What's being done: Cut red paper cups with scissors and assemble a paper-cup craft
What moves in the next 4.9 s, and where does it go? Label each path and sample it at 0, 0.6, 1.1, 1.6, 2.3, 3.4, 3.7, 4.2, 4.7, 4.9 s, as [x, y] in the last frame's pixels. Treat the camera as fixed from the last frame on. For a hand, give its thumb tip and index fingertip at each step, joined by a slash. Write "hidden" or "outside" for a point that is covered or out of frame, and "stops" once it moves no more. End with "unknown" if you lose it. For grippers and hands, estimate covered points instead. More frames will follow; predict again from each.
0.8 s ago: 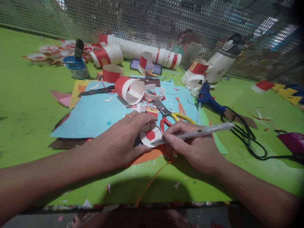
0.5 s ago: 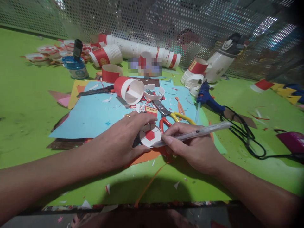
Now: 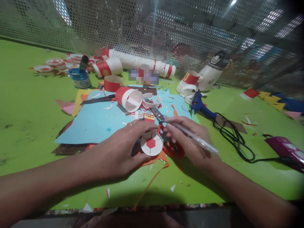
round paper cup craft with red hexagon: [152, 143] [154, 138] [150, 137] stops
silver pen: [191, 136] [191, 137] [195, 134] [188, 133] [186, 135] stops
left hand: [151, 153]/[158, 131] [153, 152]/[159, 125] [149, 147]/[154, 121] [148, 148]/[152, 124] stops
right hand: [169, 127]/[165, 123] [162, 136]/[164, 131] [173, 124]/[168, 120] [164, 132]/[164, 137] [162, 134]/[163, 140] stops

